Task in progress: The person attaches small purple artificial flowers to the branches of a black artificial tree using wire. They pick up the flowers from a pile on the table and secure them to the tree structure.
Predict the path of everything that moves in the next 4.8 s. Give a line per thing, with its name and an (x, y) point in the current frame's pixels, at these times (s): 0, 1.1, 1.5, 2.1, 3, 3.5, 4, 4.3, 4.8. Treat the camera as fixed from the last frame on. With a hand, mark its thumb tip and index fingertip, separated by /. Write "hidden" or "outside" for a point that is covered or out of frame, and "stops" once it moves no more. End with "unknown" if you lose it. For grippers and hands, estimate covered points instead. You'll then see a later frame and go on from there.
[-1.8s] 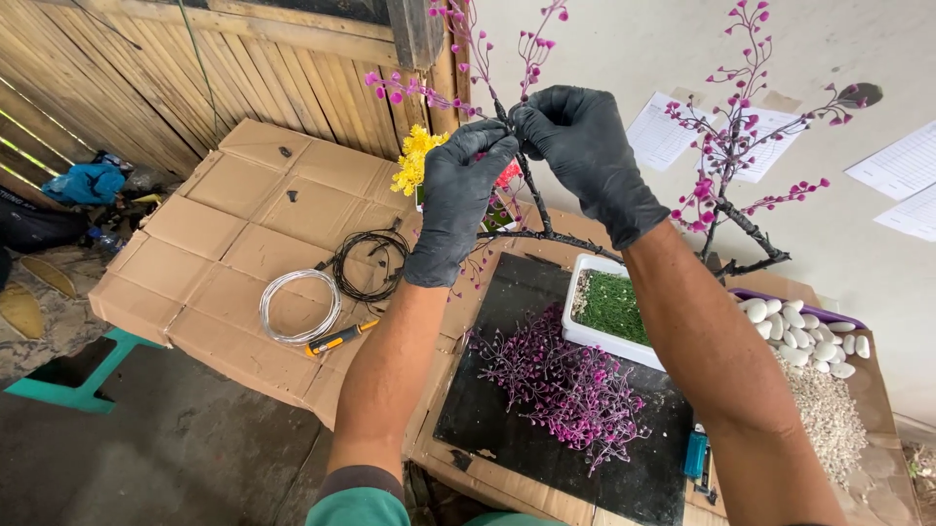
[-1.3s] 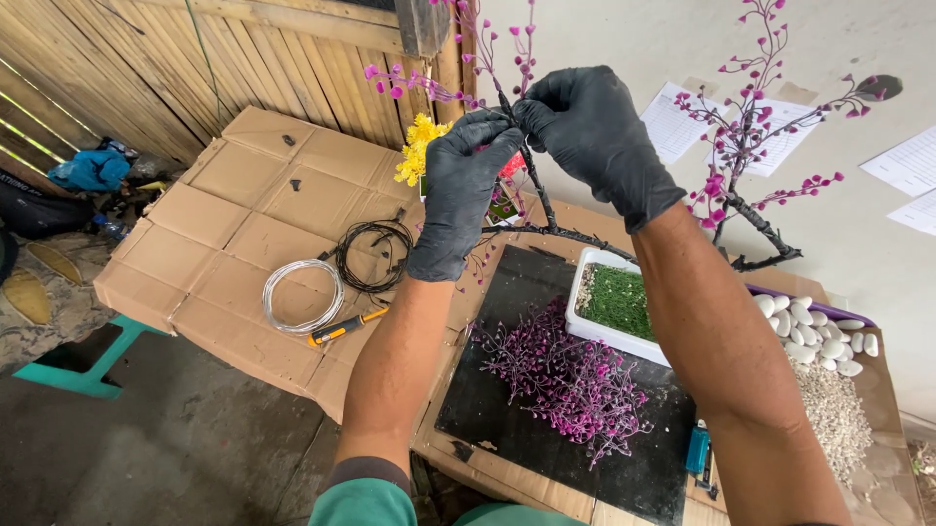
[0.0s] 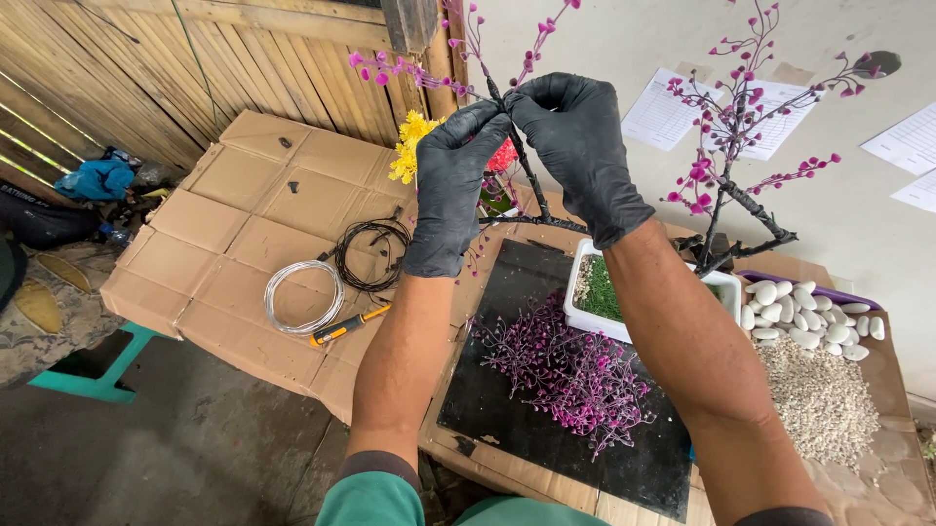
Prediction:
purple flower sprig: (540, 39) (518, 43) (522, 46) hidden hidden hidden hidden hidden hidden
pile of purple flower sprigs: (565, 371) (565, 371) (565, 371) (565, 371) (565, 371) (567, 360) (584, 367) (583, 369) (571, 368)
left hand: (507, 124)/(498, 103) (506, 125)/(499, 105) (504, 127)/(497, 103) (406, 290)/(397, 271) (573, 413)/(559, 381) (557, 385)/(550, 378) (589, 434)/(588, 426) (536, 383)/(540, 376) (569, 403)/(559, 353)
right hand: (515, 99)/(510, 103) (505, 101)/(510, 104) (503, 103)/(509, 99) (579, 382)/(576, 368) (617, 441)/(628, 429) (622, 405)/(627, 405) (590, 445)/(600, 446) (626, 438)/(632, 445) (617, 428)/(639, 390)

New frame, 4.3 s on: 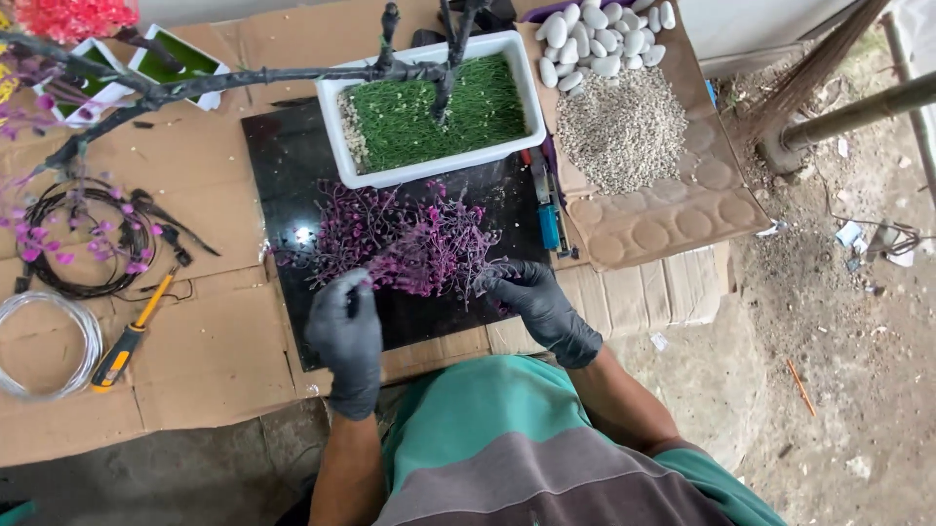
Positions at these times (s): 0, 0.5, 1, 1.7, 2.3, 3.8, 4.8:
pile of purple flower sprigs: (402, 241) (395, 242) (395, 242) (395, 242) (391, 240) (417, 231) (376, 239)
left hand: (368, 280)/(364, 273) (406, 286)/(358, 248) (345, 301)/(288, 266) (422, 296)/(403, 264) (403, 277)/(390, 256) (439, 277)/(438, 243) (390, 272)/(380, 266)
right hand: (478, 280)/(485, 285) (458, 286)/(462, 233) (497, 278)/(498, 232) (468, 254)/(456, 227) (466, 231)/(469, 226) (496, 226)/(496, 215) (433, 260)/(423, 259)

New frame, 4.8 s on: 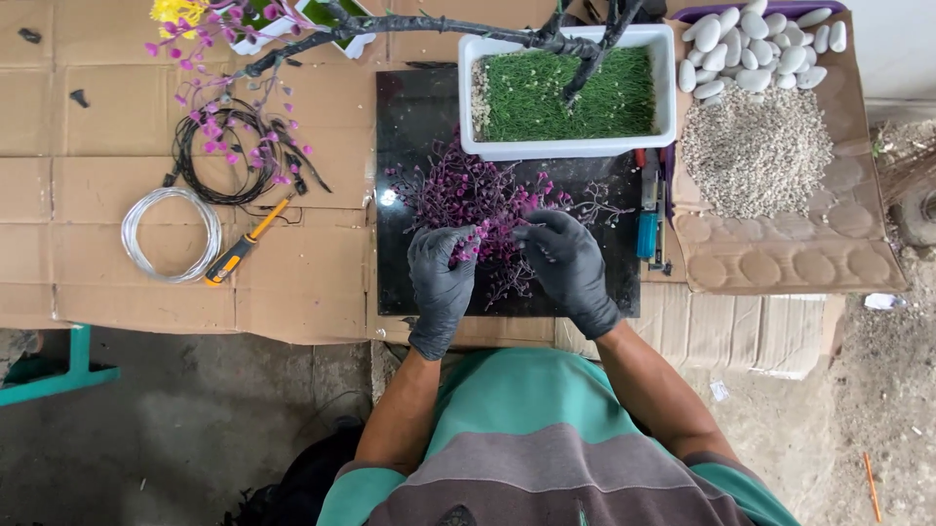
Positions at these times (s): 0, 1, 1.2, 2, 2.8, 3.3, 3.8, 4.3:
purple flower sprig: hidden hidden hidden hidden hidden (538, 244) (618, 239) (547, 252)
left hand: (480, 240)/(473, 231) (443, 219)/(429, 208) (462, 222)/(447, 205) (428, 215)/(415, 210) (453, 282)/(431, 256) (447, 244)/(440, 238) (514, 275)/(511, 252) (551, 256)/(544, 246)
right hand: (522, 238)/(514, 235) (548, 227)/(571, 173) (516, 224)/(511, 182) (558, 260)/(560, 259) (518, 293)/(530, 271) (541, 248)/(543, 246) (638, 234)/(636, 241) (561, 256)/(568, 261)

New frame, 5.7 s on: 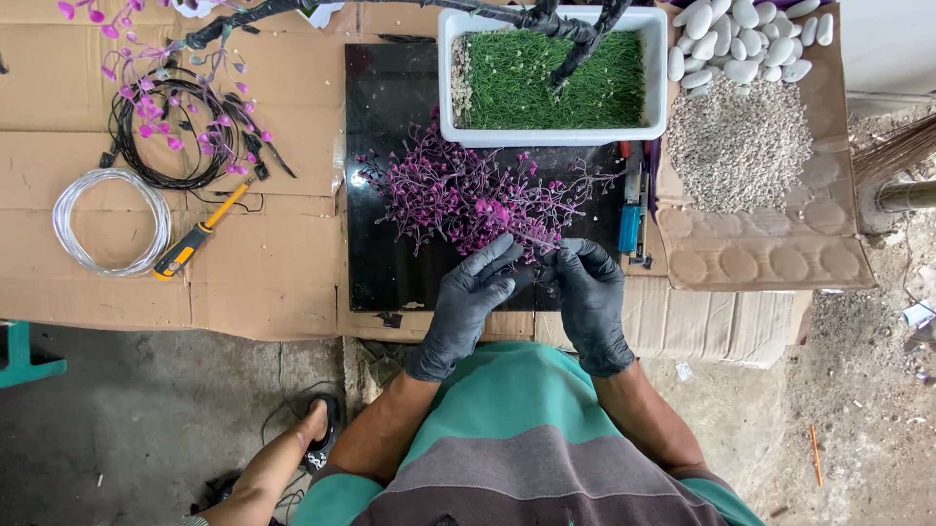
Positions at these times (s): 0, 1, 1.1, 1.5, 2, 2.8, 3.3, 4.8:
purple flower sprig: (506, 222) (519, 257) (517, 258) (542, 266) (531, 285) (530, 272) (533, 276) (505, 258)
left hand: (514, 282)/(506, 237) (507, 256)/(503, 247) (505, 257)/(504, 248) (555, 314)/(557, 298) (545, 307)/(541, 298) (549, 291)/(552, 284) (552, 304)/(548, 298) (515, 269)/(510, 260)
right hand: (561, 248)/(561, 248) (537, 269)/(554, 246) (549, 265)/(560, 243) (594, 297)/(568, 217) (649, 286)/(624, 204) (618, 253)/(591, 214) (641, 251)/(602, 196) (507, 268)/(505, 275)

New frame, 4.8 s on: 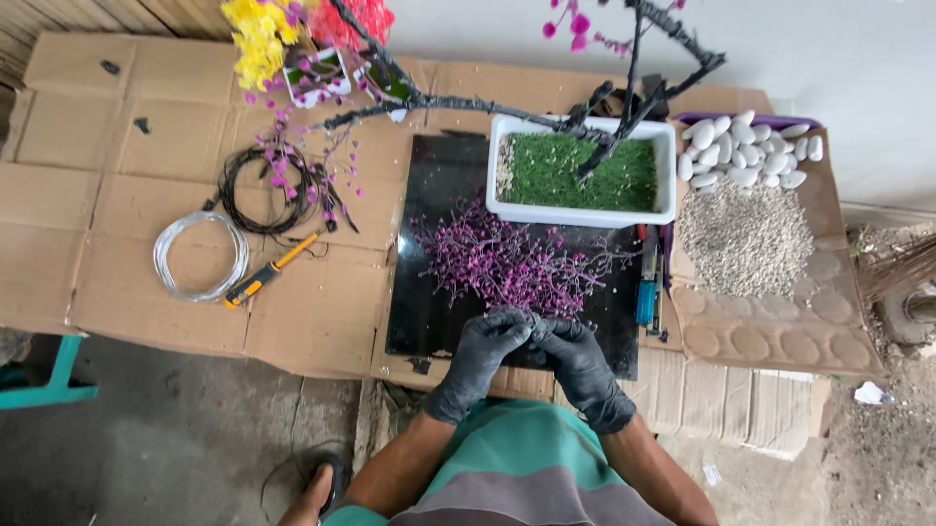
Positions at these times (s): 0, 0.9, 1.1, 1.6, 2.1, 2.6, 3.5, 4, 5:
purple flower sprig: (529, 316) (523, 314) (524, 311) (525, 319) (530, 313) (568, 303) (571, 310) (567, 308) (543, 264)
left hand: (539, 325)/(534, 317) (521, 320)/(523, 314) (519, 317)/(522, 313) (520, 331)/(517, 328) (526, 346)/(522, 339) (340, 237)/(348, 215) (282, 9)/outside (291, 36)/outside (100, 140)/(109, 80)
right hand: (530, 326)/(529, 333) (536, 332)/(536, 322) (535, 328)/(536, 310) (527, 333)/(527, 323) (531, 339)/(530, 332) (573, 326)/(574, 316) (583, 335)/(584, 325) (580, 333)/(582, 324) (536, 319)/(535, 315)

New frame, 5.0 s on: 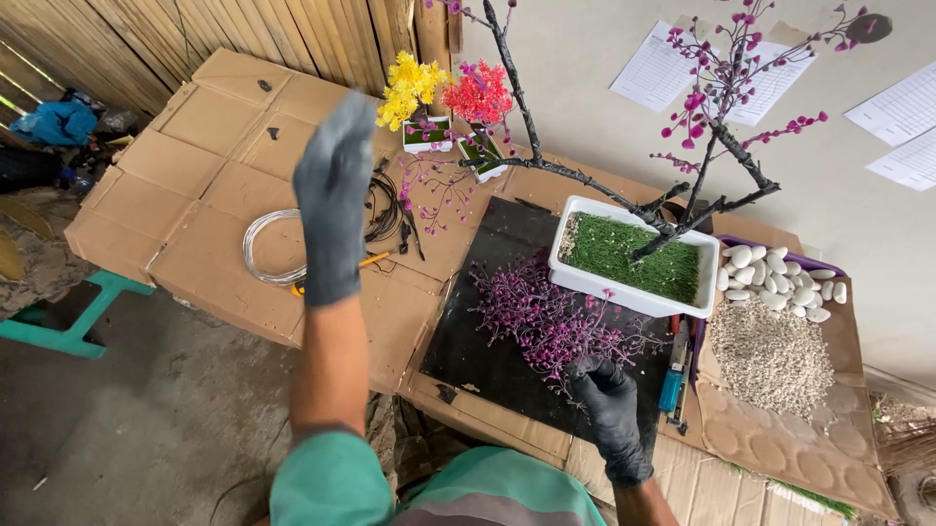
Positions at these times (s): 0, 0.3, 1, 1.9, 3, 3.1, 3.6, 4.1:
purple flower sprig: (591, 324) (598, 244) outside (545, 2) (540, 10) (541, 11) (537, 13) (472, 18)
left hand: (366, 122)/(352, 91) (441, 308)/(445, 290) (504, 90)/(476, 34) (513, 87)/(514, 51) (515, 89)/(510, 57) stops
right hand: (573, 372)/(574, 368) (559, 297)/(563, 301) (534, 60)/(536, 59) (522, 58)/(525, 66) (521, 59)/(523, 64) (521, 59)/(522, 65) (525, 65)/(520, 69) (522, 75)/(520, 81)

